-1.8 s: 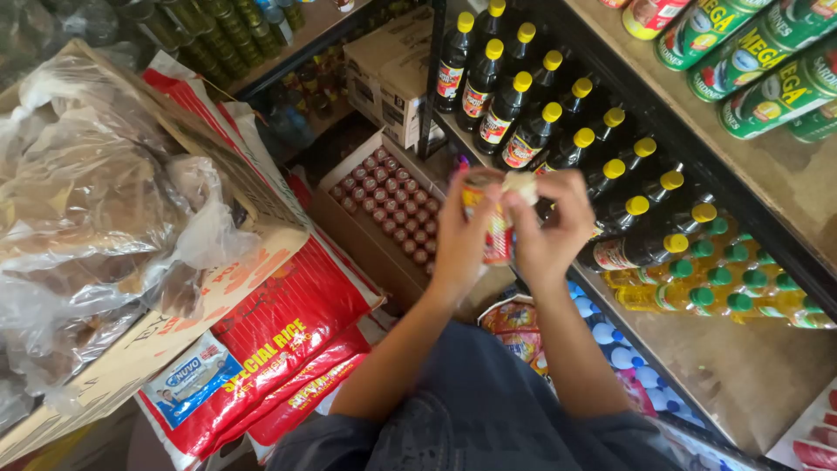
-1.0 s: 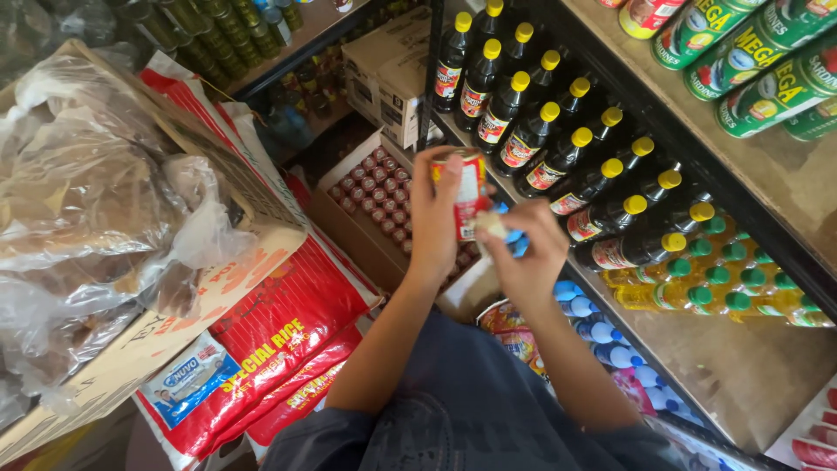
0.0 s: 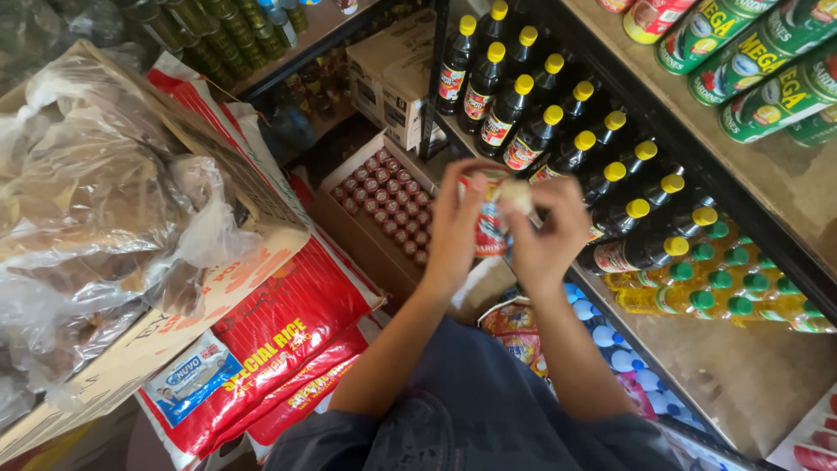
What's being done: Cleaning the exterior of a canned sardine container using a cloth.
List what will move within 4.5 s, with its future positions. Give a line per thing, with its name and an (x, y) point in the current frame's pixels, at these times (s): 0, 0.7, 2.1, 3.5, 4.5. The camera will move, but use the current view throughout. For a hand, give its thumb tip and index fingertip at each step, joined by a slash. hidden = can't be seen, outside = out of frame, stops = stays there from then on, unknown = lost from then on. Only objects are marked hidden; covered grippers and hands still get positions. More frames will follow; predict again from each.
red sardine can: (487, 215) (471, 206) (465, 199) (470, 201) (464, 206)
small off-white cloth: (514, 198) (504, 213) (497, 219) (501, 222) (491, 230)
left hand: (491, 179)/(498, 162) (476, 171)/(474, 154) (470, 160)/(466, 144) (472, 168)/(466, 149) (465, 168)/(464, 158)
right hand: (499, 200)/(519, 194) (489, 218)/(507, 210) (480, 225)/(500, 217) (485, 228)/(504, 219) (476, 237)/(494, 225)

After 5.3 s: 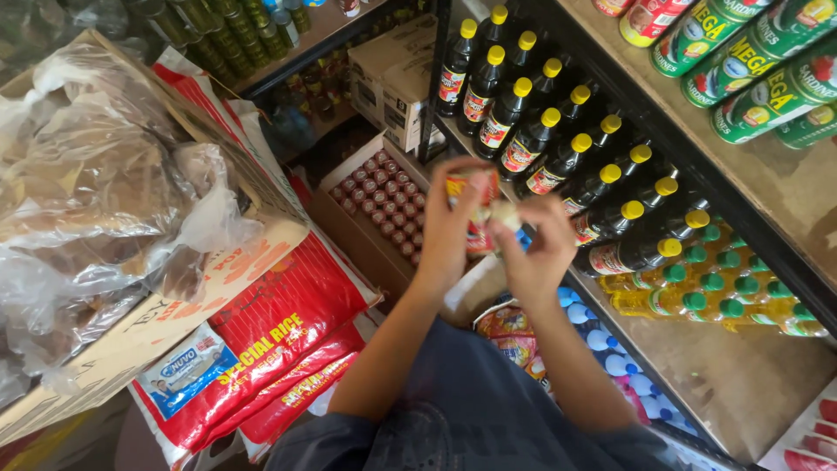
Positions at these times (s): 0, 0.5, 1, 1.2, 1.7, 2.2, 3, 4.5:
red sardine can: (475, 211) (464, 205) (460, 201) (494, 229) (498, 229) (499, 229) (486, 217) (495, 224)
small off-white cloth: (505, 215) (493, 223) (490, 225) (525, 187) (529, 184) (533, 187) (518, 201) (528, 190)
left hand: (485, 176)/(480, 157) (455, 167)/(457, 155) (453, 167)/(455, 157) (502, 197)/(506, 182) (505, 199)/(510, 187) (509, 200)/(513, 186) (487, 180)/(489, 167) (513, 196)/(519, 181)
right hand: (489, 221)/(509, 212) (476, 228)/(496, 219) (475, 230)/(492, 221) (511, 189)/(527, 183) (518, 186)/(531, 183) (518, 190)/(533, 186) (502, 207)/(520, 201) (515, 193)/(530, 187)

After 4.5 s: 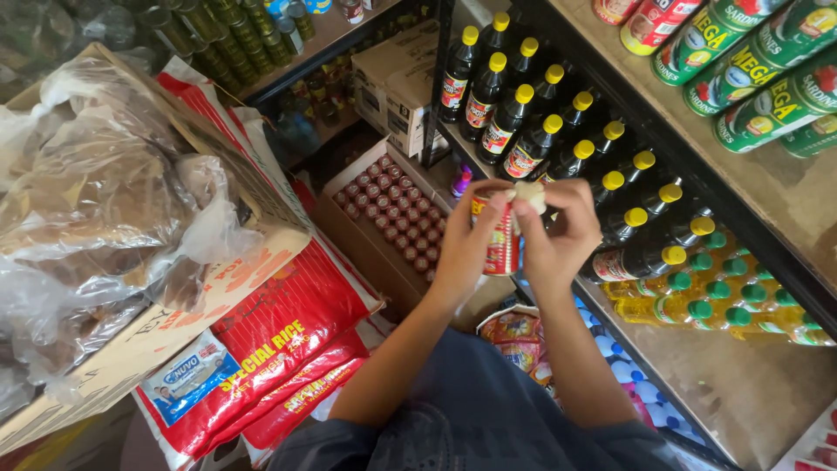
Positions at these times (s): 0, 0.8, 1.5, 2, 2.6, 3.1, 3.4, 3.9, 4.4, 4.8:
red sardine can: (496, 230) (480, 215) (483, 214) (478, 209) (469, 205) (472, 205) (490, 215) (481, 214) (473, 203) (481, 214)
small off-white cloth: (528, 196) (508, 215) (513, 210) (507, 221) (498, 230) (506, 228) (521, 214) (511, 220) (502, 224) (512, 211)
left hand: (513, 202)/(519, 187) (479, 178)/(481, 167) (488, 185)/(494, 172) (483, 178)/(477, 160) (475, 175)/(468, 161) (478, 174)/(466, 161) (507, 180)/(500, 164) (494, 180)/(486, 161) (483, 174)/(472, 157) (501, 186)/(499, 180)
right hand: (516, 199)/(530, 193) (492, 220)/(511, 213) (498, 217)/(517, 211) (493, 226)/(513, 220) (481, 234)/(501, 225) (491, 235)/(510, 227) (505, 220)/(523, 214) (496, 224)/(516, 217) (487, 230)/(505, 220) (498, 217)/(516, 212)

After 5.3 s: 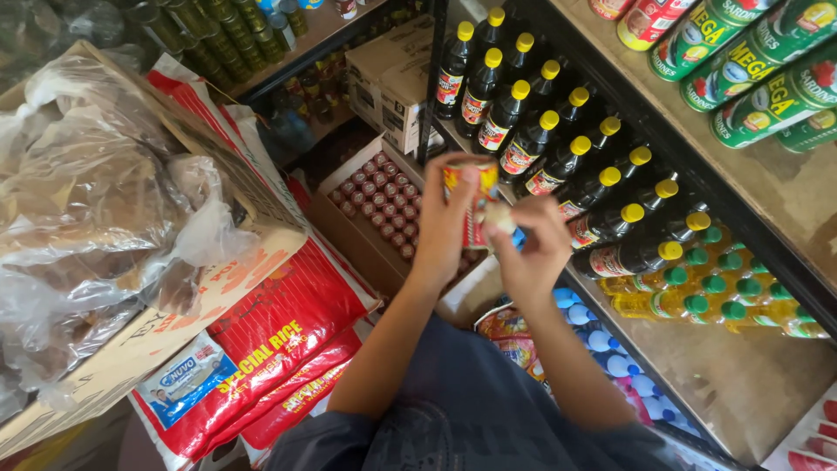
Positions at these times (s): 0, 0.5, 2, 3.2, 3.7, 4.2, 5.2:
red sardine can: (471, 205) (463, 204) (466, 209) (486, 221) (473, 212) (464, 205) (467, 203)
left hand: (473, 169)/(474, 159) (459, 168)/(456, 158) (465, 173)/(470, 162) (481, 187)/(495, 178) (475, 178)/(474, 163) (458, 170)/(462, 158) (473, 170)/(474, 166)
right hand: (483, 223)/(501, 214) (471, 234)/(493, 226) (478, 237)/(498, 231) (492, 220)/(514, 210) (485, 227)/(503, 220) (474, 237)/(496, 229) (477, 233)/(498, 225)

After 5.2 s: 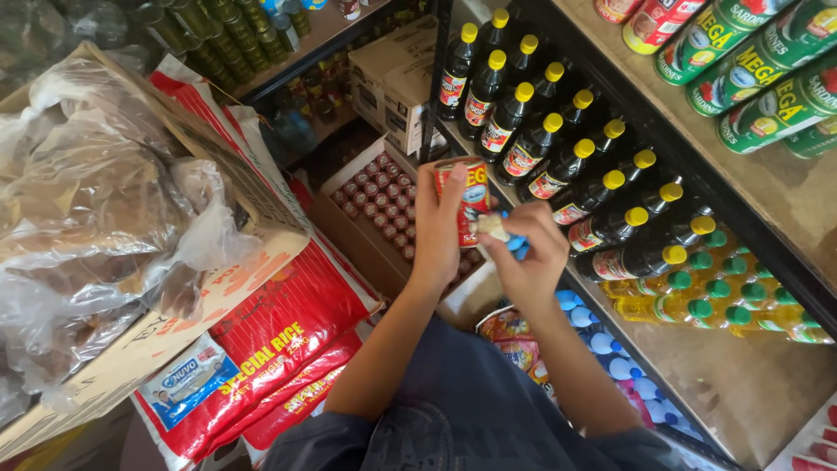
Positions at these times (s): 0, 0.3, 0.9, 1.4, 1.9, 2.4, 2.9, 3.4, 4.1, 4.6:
red sardine can: (464, 204) (481, 216) (464, 206) (470, 211) (484, 221) (490, 227) (488, 225) (486, 225) (475, 219) (492, 227)
small off-white cloth: (492, 228) (510, 210) (492, 230) (498, 220) (513, 204) (520, 193) (515, 197) (511, 204) (500, 219) (521, 206)
left hand: (470, 171)/(471, 167) (490, 185)/(493, 174) (470, 176)/(464, 165) (467, 180)/(470, 171) (489, 186)/(490, 178) (500, 196)/(502, 182) (497, 195)/(505, 190) (484, 185)/(499, 188) (473, 186)/(475, 177) (498, 196)/(497, 185)
right hand: (475, 233)/(496, 226) (495, 216)/(515, 210) (474, 238)/(496, 229) (481, 228)/(504, 219) (499, 212)/(517, 207) (507, 198)/(524, 194) (502, 200)/(519, 197) (496, 210)/(516, 205) (489, 227)/(507, 220) (506, 213)/(523, 208)

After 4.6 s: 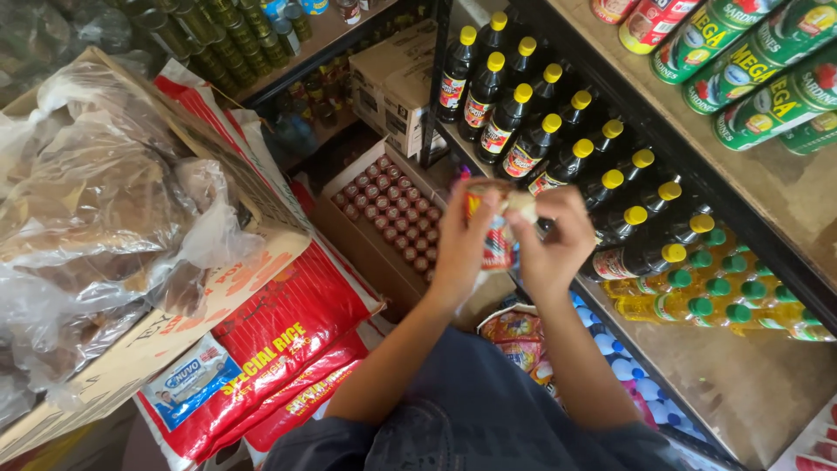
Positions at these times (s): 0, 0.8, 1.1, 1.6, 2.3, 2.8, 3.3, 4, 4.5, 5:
red sardine can: (492, 226) (464, 217) (477, 219) (467, 213) (491, 232) (496, 234) (493, 232) (471, 216) stops
small off-white cloth: (521, 205) (493, 233) (504, 205) (496, 216) (520, 197) (521, 195) (511, 198) (496, 237) (496, 233) (498, 214)
left hand: (497, 195)/(497, 185) (483, 189)/(484, 178) (491, 192)/(493, 181) (474, 183)/(466, 167) (492, 197)/(497, 189) (492, 203)/(504, 195) (486, 198)/(503, 192) (469, 186)/(460, 172) (477, 190)/(467, 175) (461, 184)/(466, 178)
right hand: (505, 212)/(523, 208) (498, 211)/(515, 207) (502, 204)/(519, 200) (483, 224)/(502, 218) (511, 200)/(523, 196) (508, 198)/(525, 196) (499, 202)/(517, 199) (479, 245)/(500, 238) (485, 239)/(505, 233) (485, 221)/(502, 214)

